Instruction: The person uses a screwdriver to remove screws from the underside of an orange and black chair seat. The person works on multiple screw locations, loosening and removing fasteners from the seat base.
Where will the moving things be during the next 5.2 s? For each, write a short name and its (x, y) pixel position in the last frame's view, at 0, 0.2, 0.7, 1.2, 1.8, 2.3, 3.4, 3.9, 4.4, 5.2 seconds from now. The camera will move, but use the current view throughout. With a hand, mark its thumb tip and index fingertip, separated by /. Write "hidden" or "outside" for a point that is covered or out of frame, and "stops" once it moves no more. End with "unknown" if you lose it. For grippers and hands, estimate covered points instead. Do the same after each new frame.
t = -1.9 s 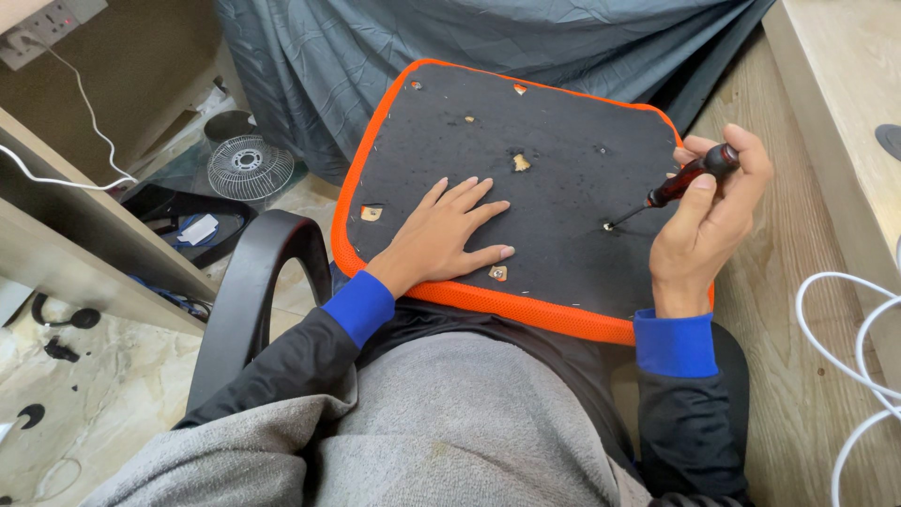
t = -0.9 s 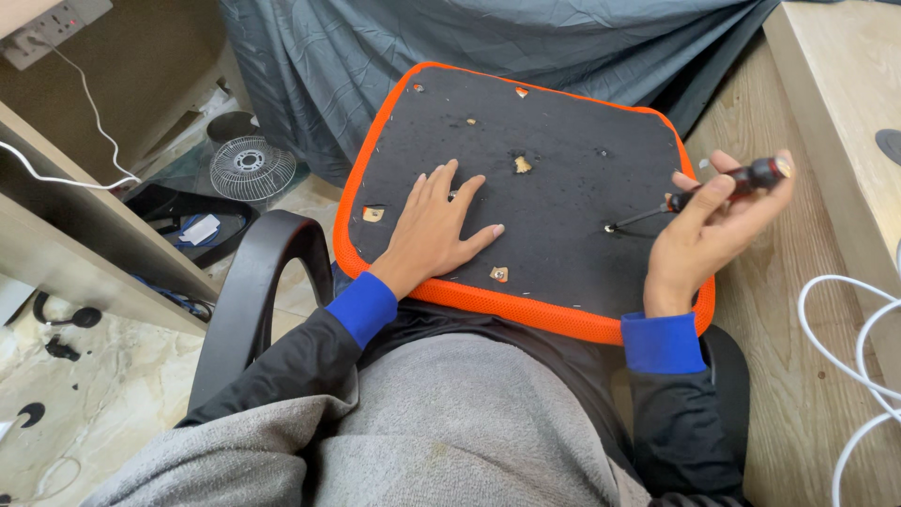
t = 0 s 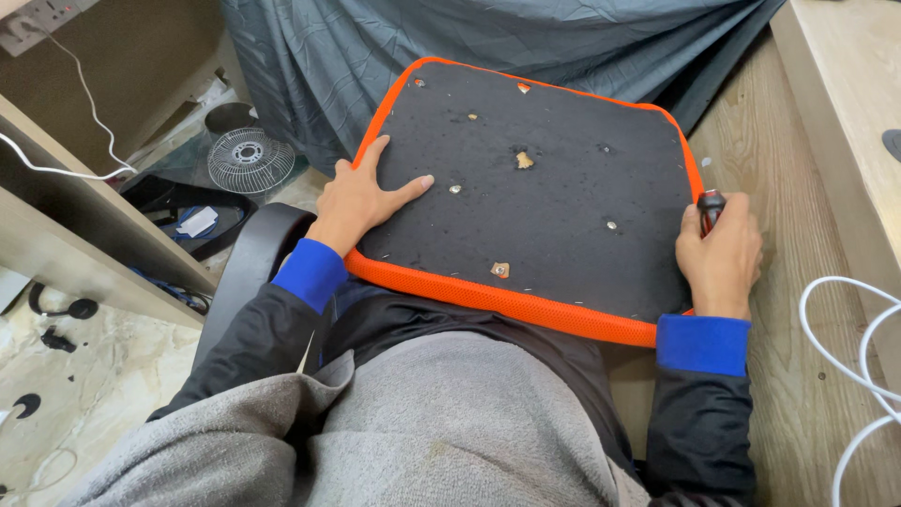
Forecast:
red and black screwdriver: (710, 214) (708, 224) (735, 233) (717, 224) (708, 218) (708, 218) (711, 200) (683, 182) (684, 180) (701, 174)
left hand: (431, 186)/(379, 135) (425, 187)/(373, 131) (413, 194)/(366, 132) (474, 215)/(443, 148) (543, 261)/(535, 214) (541, 259)/(538, 211) (541, 255)/(538, 212) (544, 256)/(540, 210) (579, 267)/(594, 230) (595, 271)/(618, 239)
right hand: (689, 212)/(719, 205) (673, 222)/(709, 218) (685, 241)/(705, 230) (691, 222)/(724, 224) (686, 214)/(711, 209) (685, 213)/(714, 208) (738, 179)/(778, 153) (663, 179)/(686, 154) (664, 182)/(707, 143) (692, 177)/(768, 125)

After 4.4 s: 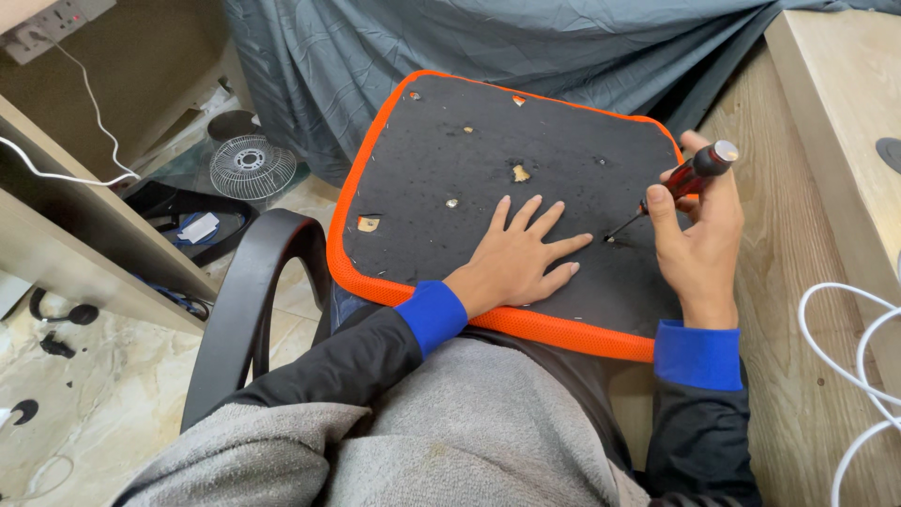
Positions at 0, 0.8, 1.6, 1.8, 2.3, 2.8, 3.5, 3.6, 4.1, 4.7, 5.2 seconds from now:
red and black screwdriver: (676, 186) (691, 180) (686, 179) (686, 180) (683, 181) (685, 212) (682, 212) (681, 210) (675, 210) (675, 213) (664, 208)
left hand: (573, 271)/(588, 235) (588, 275)/(611, 244) (587, 273)/(607, 242) (587, 274)/(607, 241) (586, 274)/(607, 241) (586, 274)/(602, 238) (588, 274)/(601, 238) stops
right hand: (657, 188)/(697, 150) (683, 183)/(756, 134) (678, 183)/(745, 134) (679, 184)/(741, 134) (674, 181)/(736, 134) (759, 198)/(733, 174) (743, 203)/(709, 185) (747, 204)/(704, 187) (749, 205)/(692, 184) (755, 209)/(695, 190) (713, 192)/(681, 181)

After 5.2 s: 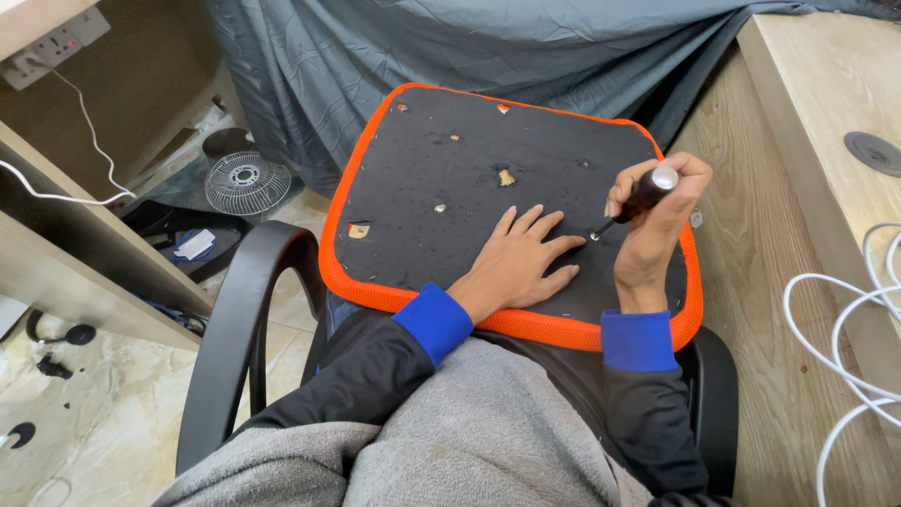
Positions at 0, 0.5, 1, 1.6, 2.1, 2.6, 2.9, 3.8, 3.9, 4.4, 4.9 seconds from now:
red and black screwdriver: (636, 204) (630, 204) (646, 203) (649, 205) (648, 206) (658, 207) (646, 208) (646, 209) (641, 212) (638, 207) (651, 208)
right hand: (680, 187)/(652, 178) (667, 196)/(651, 173) (710, 190)/(659, 178) (725, 190)/(669, 175) (708, 187)/(673, 177) (725, 195)/(684, 168) (720, 192)/(659, 183) (722, 195)/(656, 185) (706, 200)/(659, 182) (655, 224)/(644, 177) (722, 195)/(665, 182)

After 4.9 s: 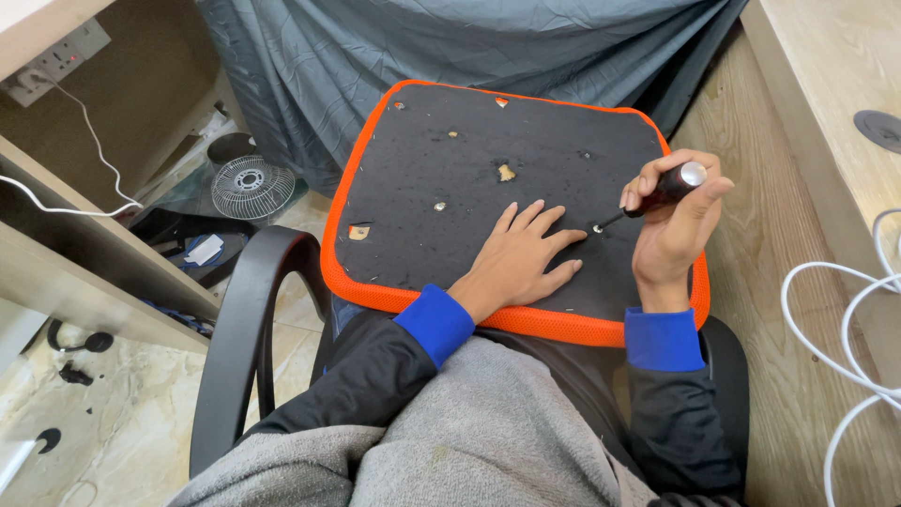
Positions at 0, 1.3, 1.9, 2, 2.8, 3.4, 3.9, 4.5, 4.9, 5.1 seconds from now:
left hand: (576, 267)/(579, 234) (575, 263)/(559, 215) stops
right hand: (727, 184)/(667, 172) (724, 186)/(674, 171) (721, 183)/(669, 168) (727, 185)/(671, 168) (734, 186)/(668, 174) (708, 195)/(669, 170) (720, 195)/(677, 173) (738, 187)/(671, 175) (739, 189)/(673, 174) (720, 188)/(657, 177)

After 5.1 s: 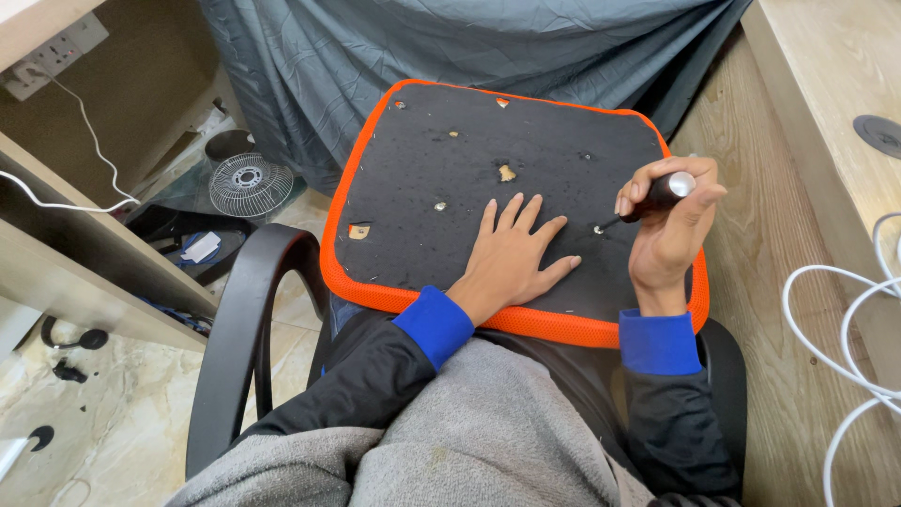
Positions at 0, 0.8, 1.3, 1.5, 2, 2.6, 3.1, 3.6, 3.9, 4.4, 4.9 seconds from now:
red and black screwdriver: (648, 204) (646, 205) (648, 202) (648, 198) (655, 191) (650, 181) (641, 171) (651, 180) (653, 181) (658, 181) (649, 187)
right hand: (720, 189)/(657, 178) (714, 188)/(652, 179) (720, 186)/(666, 172) (668, 172)/(700, 155) (665, 158)/(692, 133) (663, 156)/(690, 120) (637, 168)/(673, 123) (663, 161)/(691, 122) (673, 163)/(696, 121) (687, 159)/(712, 119) (666, 162)/(691, 134)

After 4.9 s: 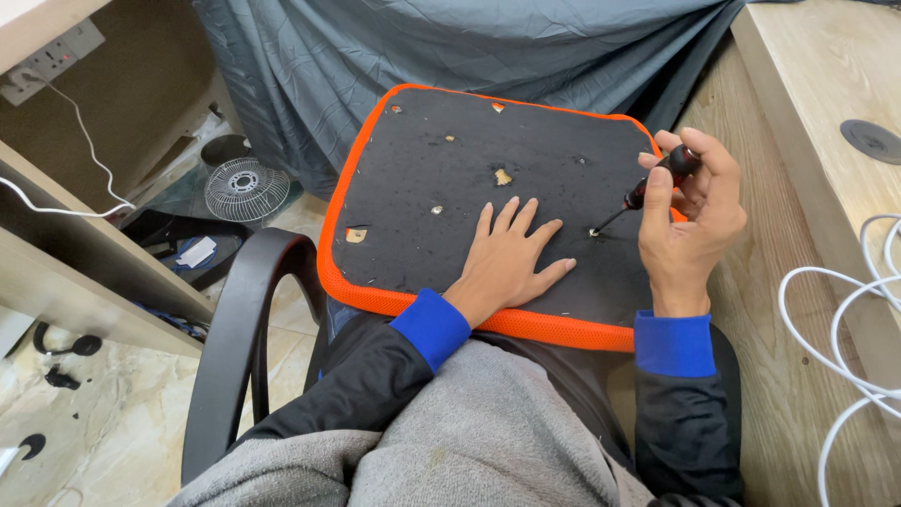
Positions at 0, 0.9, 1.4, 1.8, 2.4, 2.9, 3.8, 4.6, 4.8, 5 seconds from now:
red and black screwdriver: (645, 192) (663, 190) (640, 187) (645, 185) (643, 188) (640, 192) (630, 198) (667, 186) (663, 187) (657, 190)
right hand: (661, 168)/(685, 140) (683, 164)/(720, 128) (661, 166)/(688, 128) (650, 168)/(684, 134) (663, 170)/(681, 135) (661, 182)/(669, 144) (611, 194)/(634, 167) (695, 161)/(737, 117) (694, 170)/(720, 129) (678, 166)/(710, 135)

